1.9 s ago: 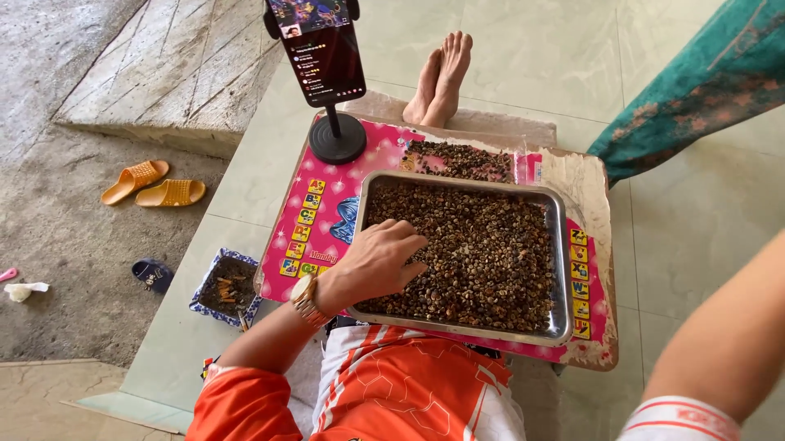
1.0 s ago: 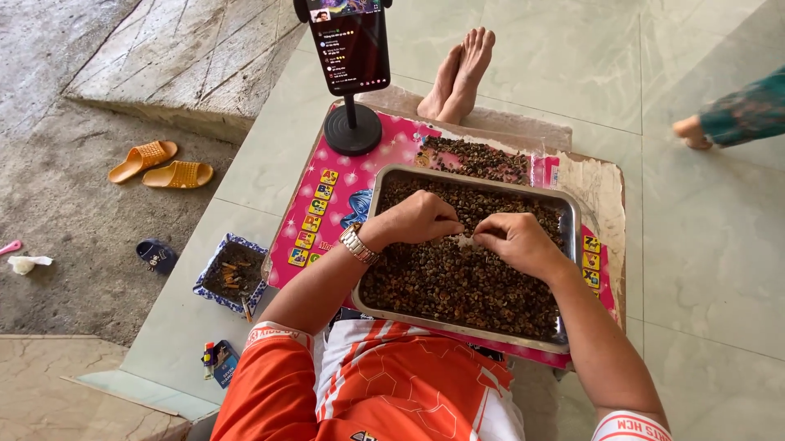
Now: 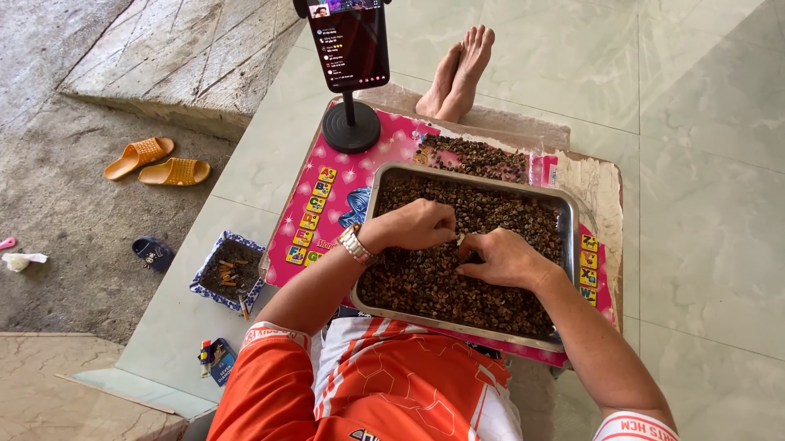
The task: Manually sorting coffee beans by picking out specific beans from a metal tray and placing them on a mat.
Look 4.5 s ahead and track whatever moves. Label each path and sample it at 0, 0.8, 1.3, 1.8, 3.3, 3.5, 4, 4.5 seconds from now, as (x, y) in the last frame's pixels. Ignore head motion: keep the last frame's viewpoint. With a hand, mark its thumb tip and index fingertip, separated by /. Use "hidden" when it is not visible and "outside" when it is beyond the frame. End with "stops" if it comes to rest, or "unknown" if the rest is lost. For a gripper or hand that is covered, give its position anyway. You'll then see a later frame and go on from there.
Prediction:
left hand: (452, 235)/(442, 235) (439, 258)/(432, 253) (448, 232)/(434, 227) (446, 238)/(436, 238) (441, 253)/(441, 240) (441, 255)/(435, 250) (448, 216)/(443, 227) (440, 262)/(436, 256)
right hand: (463, 270)/(468, 259) (495, 230)/(494, 231) (467, 257)/(471, 239) (472, 240)/(470, 246) (467, 234)/(475, 243) (459, 262)/(461, 245) (473, 242)/(473, 247) (457, 256)/(459, 247)

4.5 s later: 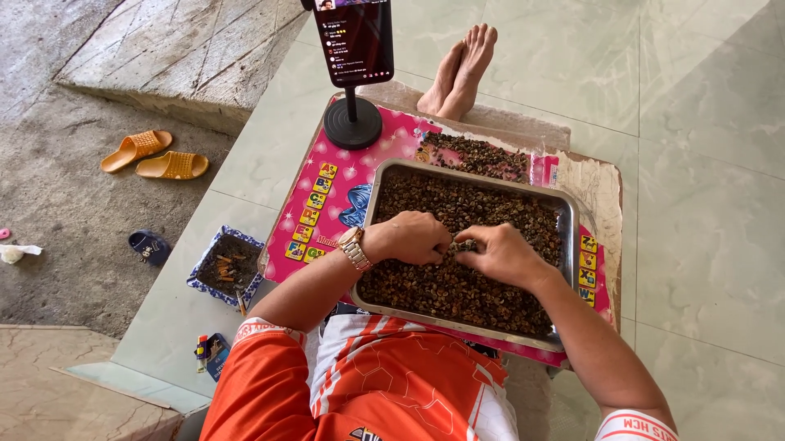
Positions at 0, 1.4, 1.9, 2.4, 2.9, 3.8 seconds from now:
left hand: (440, 261)/(436, 255) (439, 269)/(445, 254) (454, 248)/(443, 248) (450, 259)/(448, 249) (454, 249)/(440, 249) (444, 265)/(433, 261)
right hand: (456, 256)/(459, 247) (472, 246)/(467, 242) (455, 264)/(459, 264) (462, 247)/(461, 246) (460, 272)/(459, 270) (457, 265)/(457, 255)

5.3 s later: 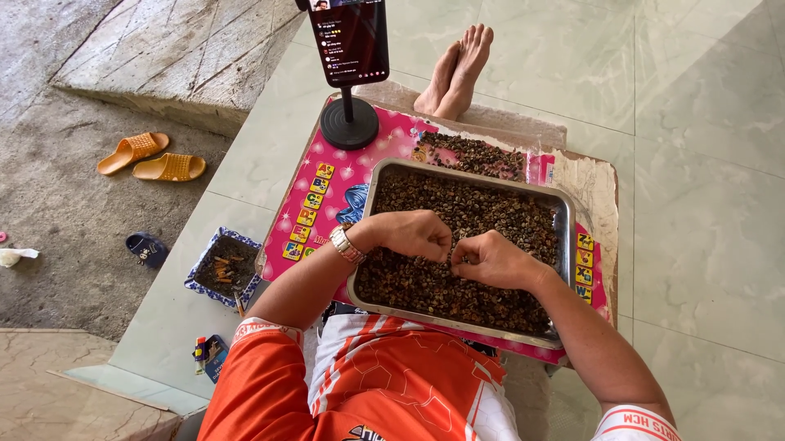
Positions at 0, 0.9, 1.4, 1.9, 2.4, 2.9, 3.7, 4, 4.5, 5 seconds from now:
left hand: (445, 257)/(439, 260) (437, 275)/(438, 263) (434, 271)/(426, 267) (454, 248)/(442, 240) (451, 252)/(443, 252) (453, 238)/(449, 238) (469, 82)/(463, 124) (468, 138)/(474, 129) (439, 262)/(446, 244) (453, 243)/(451, 244)
right hand: (456, 271)/(458, 271) (453, 273)/(453, 260) (453, 280)/(456, 272) (480, 236)/(473, 239) (461, 269)/(465, 267) (482, 230)/(478, 235) (509, 99)/(489, 134) (479, 156)/(484, 152) (464, 264)/(470, 232) (473, 250)/(469, 247)

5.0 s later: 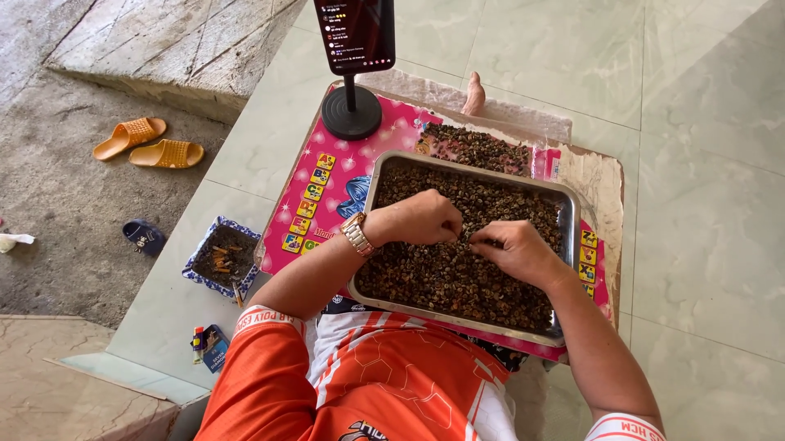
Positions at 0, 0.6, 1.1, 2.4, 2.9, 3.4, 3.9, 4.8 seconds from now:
cigarette: (237, 294) (237, 294) (237, 294) (235, 292) (230, 293) (187, 206) (345, 273) hidden
left hand: (454, 239)/(452, 241) (450, 160)/(455, 143) (212, 286)/(205, 300) (241, 296)/(240, 308) (230, 298)/(235, 302) (209, 207)/(219, 204) (362, 289)/(365, 294) (416, 279)/(420, 267)
right hand: (474, 247)/(470, 243) (476, 239)/(471, 233) (504, 136)/(509, 129) (527, 191)/(536, 175) (524, 193)/(533, 179) (521, 199)/(529, 187) (520, 200)/(527, 187) (478, 251)/(482, 221)

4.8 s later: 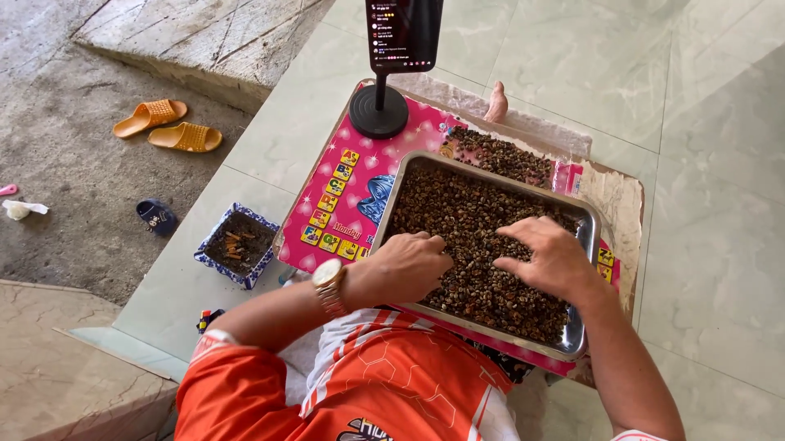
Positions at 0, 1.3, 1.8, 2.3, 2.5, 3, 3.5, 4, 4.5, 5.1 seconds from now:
left hand: (433, 278)/(437, 267) (440, 437)/(468, 381) (442, 276)/(441, 280) (451, 224)/(462, 224) (460, 237)/(460, 239) (452, 253)/(441, 253) (448, 250)/(444, 242) (466, 244)/(460, 250) (457, 221)/(463, 227) (458, 248)/(451, 255)
right hand: (495, 257)/(501, 228) (476, 274)/(477, 245) (475, 264)/(475, 264) (512, 225)/(505, 233) (504, 233)/(496, 237) (471, 271)/(473, 261) (510, 237)/(497, 245) (472, 245)/(473, 243) (469, 265)/(469, 262) (480, 233)/(476, 247)

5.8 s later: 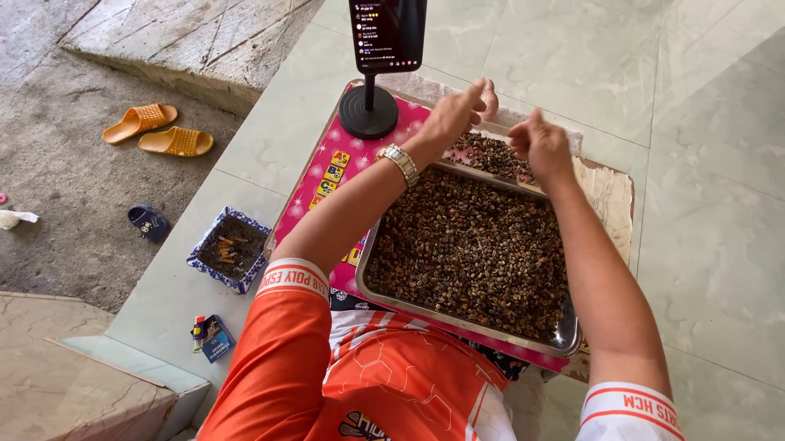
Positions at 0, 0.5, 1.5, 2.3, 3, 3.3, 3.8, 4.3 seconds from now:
cigarette: hidden hidden hidden (185, 257) (236, 291) stops
left hand: (479, 84)/(492, 119) (394, 310)/(406, 296) (470, 416)/(472, 431) (195, 225)/(190, 228) (242, 297)/(239, 298) (244, 297)/(241, 296) (237, 280)/(228, 288) (426, 245)/(433, 240)
right hand: (535, 113)/(510, 139) (500, 221)/(502, 206) (498, 242)/(501, 224) (491, 238)/(498, 220) (491, 238)/(496, 220) (491, 237)/(497, 220) (491, 239)/(497, 220) (457, 256)/(463, 247)

